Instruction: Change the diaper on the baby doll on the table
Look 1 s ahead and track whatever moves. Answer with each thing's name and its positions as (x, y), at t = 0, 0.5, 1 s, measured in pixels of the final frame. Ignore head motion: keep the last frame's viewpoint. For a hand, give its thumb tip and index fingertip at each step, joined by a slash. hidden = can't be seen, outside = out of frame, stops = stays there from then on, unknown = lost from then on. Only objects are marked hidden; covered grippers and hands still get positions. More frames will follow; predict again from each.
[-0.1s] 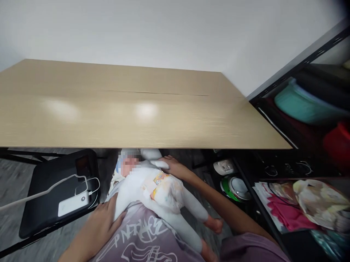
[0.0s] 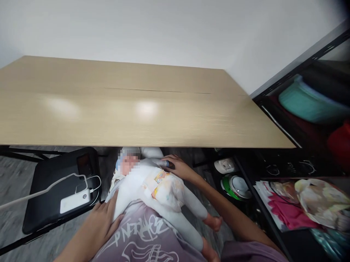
left hand: (121, 214)/(123, 196) (165, 185)/(168, 180) (164, 185)/(164, 181)
right hand: (164, 168)/(160, 163) (167, 172)/(167, 177) (169, 165)/(167, 163)

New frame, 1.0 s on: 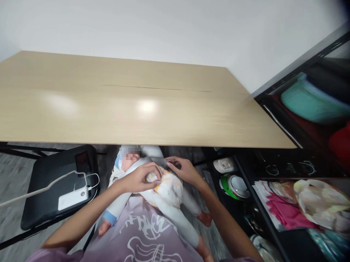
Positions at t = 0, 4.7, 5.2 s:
white diaper with orange print: (167, 187) (152, 149) (152, 149)
left hand: (162, 184)/(162, 180) (178, 203)/(176, 188) (177, 205)/(176, 188)

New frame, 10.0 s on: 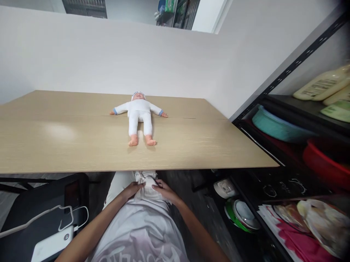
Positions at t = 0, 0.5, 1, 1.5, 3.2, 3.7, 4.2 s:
baby doll in white outfit: (139, 111) (139, 111) (139, 111) (139, 111) (145, 103) (138, 104) (140, 111)
white diaper with orange print: (148, 186) (150, 213) (142, 183) (144, 180) (142, 138) (141, 131) (141, 129)
left hand: (150, 182)/(146, 189) (147, 234)/(144, 199) (140, 191)/(138, 184) (138, 198)/(137, 187) (150, 107)/(152, 100) (147, 116)/(152, 109) (135, 131)/(139, 126)
right hand: (152, 185)/(154, 183) (165, 224)/(164, 202) (154, 190)/(155, 179) (132, 165)/(135, 149) (136, 123)/(136, 120) (145, 122)/(144, 119) (157, 129)/(150, 126)

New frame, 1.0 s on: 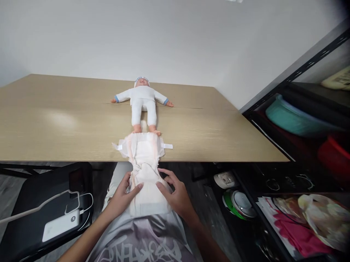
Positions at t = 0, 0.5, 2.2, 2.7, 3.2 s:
baby doll in white outfit: (143, 100) (143, 100) (149, 88) (140, 89) (143, 97)
white diaper with orange print: (145, 173) (147, 171) (144, 128) (144, 120) (144, 118)
left hand: (143, 181)/(141, 174) (141, 188)/(140, 177) (155, 93)/(158, 85) (152, 103)/(157, 95) (138, 120)/(142, 115)
right hand: (158, 181)/(158, 170) (135, 156)/(137, 139) (138, 112)/(138, 108) (149, 110)/(148, 107) (161, 118)/(153, 115)

